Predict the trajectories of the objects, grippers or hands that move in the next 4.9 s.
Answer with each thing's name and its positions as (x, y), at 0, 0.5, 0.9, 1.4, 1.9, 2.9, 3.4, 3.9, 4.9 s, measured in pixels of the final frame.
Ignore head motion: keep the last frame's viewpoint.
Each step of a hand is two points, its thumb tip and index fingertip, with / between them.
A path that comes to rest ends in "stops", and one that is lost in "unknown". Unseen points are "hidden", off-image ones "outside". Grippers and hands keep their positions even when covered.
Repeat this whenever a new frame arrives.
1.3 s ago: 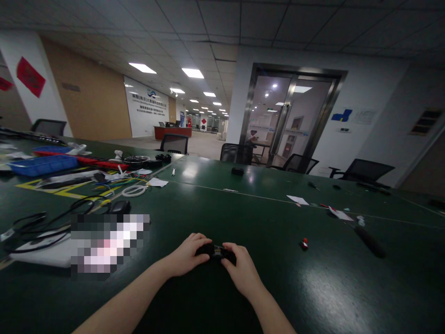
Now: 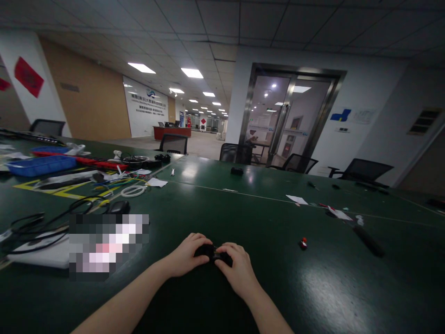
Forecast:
small USB receiver: (217, 254) (219, 248) (229, 240) (243, 233) (252, 229) (252, 230) (226, 241) (215, 252) (216, 252)
right hand: (219, 261)/(216, 253) (221, 255)/(218, 247) (231, 246)/(230, 236) (244, 238)/(246, 230) (253, 235)/(256, 227) (252, 235)/(255, 228) (228, 248)/(227, 237) (219, 258)/(214, 250) (222, 262)/(217, 252)

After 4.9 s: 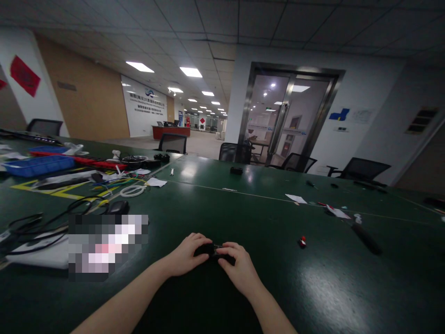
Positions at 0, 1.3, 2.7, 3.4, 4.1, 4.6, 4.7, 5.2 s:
small USB receiver: (216, 250) (216, 248) (217, 246) (217, 243) (217, 245) (227, 241) (231, 239) (246, 232)
right hand: (222, 261)/(217, 250) (223, 255)/(223, 241) (224, 249)/(222, 242) (222, 253)/(222, 238) (221, 254)/(218, 245) (230, 245)/(229, 236) (233, 244)/(232, 234) (246, 236)/(248, 226)

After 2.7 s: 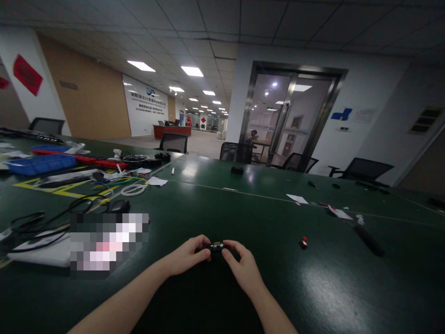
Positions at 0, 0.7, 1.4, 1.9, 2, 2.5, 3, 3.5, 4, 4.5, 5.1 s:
small USB receiver: (218, 246) (218, 244) (218, 246) (228, 241) (232, 239) (247, 233) (252, 230) (253, 231) (226, 243) (217, 247) (219, 247)
left hand: (212, 252)/(212, 251) (212, 251)/(214, 243) (213, 255)/(216, 245) (213, 257)/(216, 246) (213, 257)/(216, 245) (212, 257)/(215, 244) (210, 258)/(214, 241) (208, 258)/(214, 239) (211, 257)/(214, 243) (211, 256)/(215, 244) (212, 253)/(215, 241)
right hand: (225, 250)/(223, 242) (223, 254)/(223, 239) (222, 254)/(219, 245) (231, 246)/(230, 236) (234, 244)/(233, 234) (247, 236)/(249, 227) (252, 235)/(255, 227) (255, 234)/(254, 228) (230, 247)/(229, 238) (221, 255)/(218, 247) (224, 258)/(224, 238)

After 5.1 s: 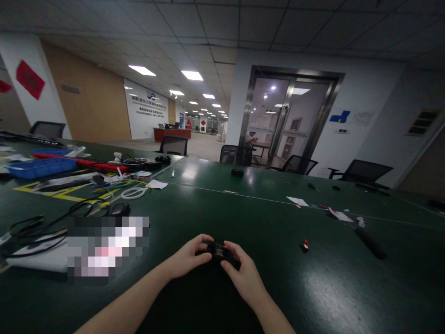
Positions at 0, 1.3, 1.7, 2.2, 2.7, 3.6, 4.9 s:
right hand: (225, 263)/(224, 242) (229, 266)/(223, 251) (226, 267)/(220, 254) (227, 265)/(224, 248) (227, 264)/(223, 249) (227, 264)/(224, 249) (223, 256)/(219, 249)

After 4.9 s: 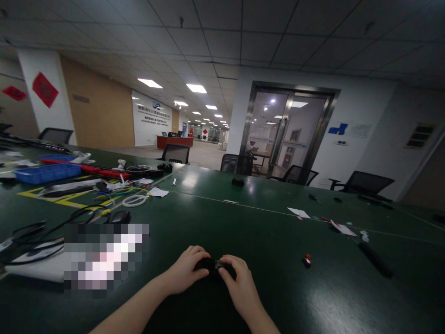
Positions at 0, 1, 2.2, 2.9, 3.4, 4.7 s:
small USB receiver: (218, 264) (251, 247) (255, 246) (228, 258) (218, 271) (219, 267)
right hand: (224, 269)/(220, 261) (251, 250)/(252, 242) (255, 250)/(257, 242) (229, 262)/(228, 254) (221, 278)/(218, 270) (225, 279)/(225, 256)

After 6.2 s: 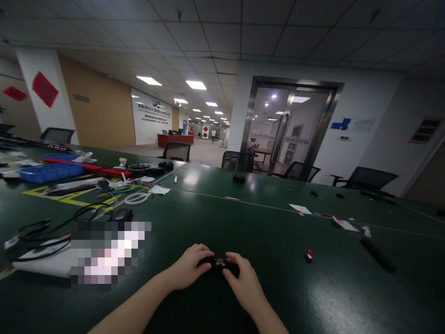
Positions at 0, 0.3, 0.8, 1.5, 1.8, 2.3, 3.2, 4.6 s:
small USB receiver: (220, 263) (221, 263) (221, 263) (220, 262) (220, 263) (220, 267) (224, 262) (250, 242)
left hand: (210, 265)/(217, 257) (210, 270)/(216, 255) (211, 269)/(216, 256) (212, 270)/(216, 253) (212, 271)/(215, 258) (211, 274)/(214, 261) (210, 273)/(215, 256) (212, 266)/(217, 253)
right hand: (228, 271)/(226, 255) (228, 272)/(226, 256) (227, 274)/(226, 257) (226, 271)/(225, 257) (225, 271)/(224, 258) (223, 274)/(221, 261) (227, 269)/(224, 259) (252, 243)/(251, 237)

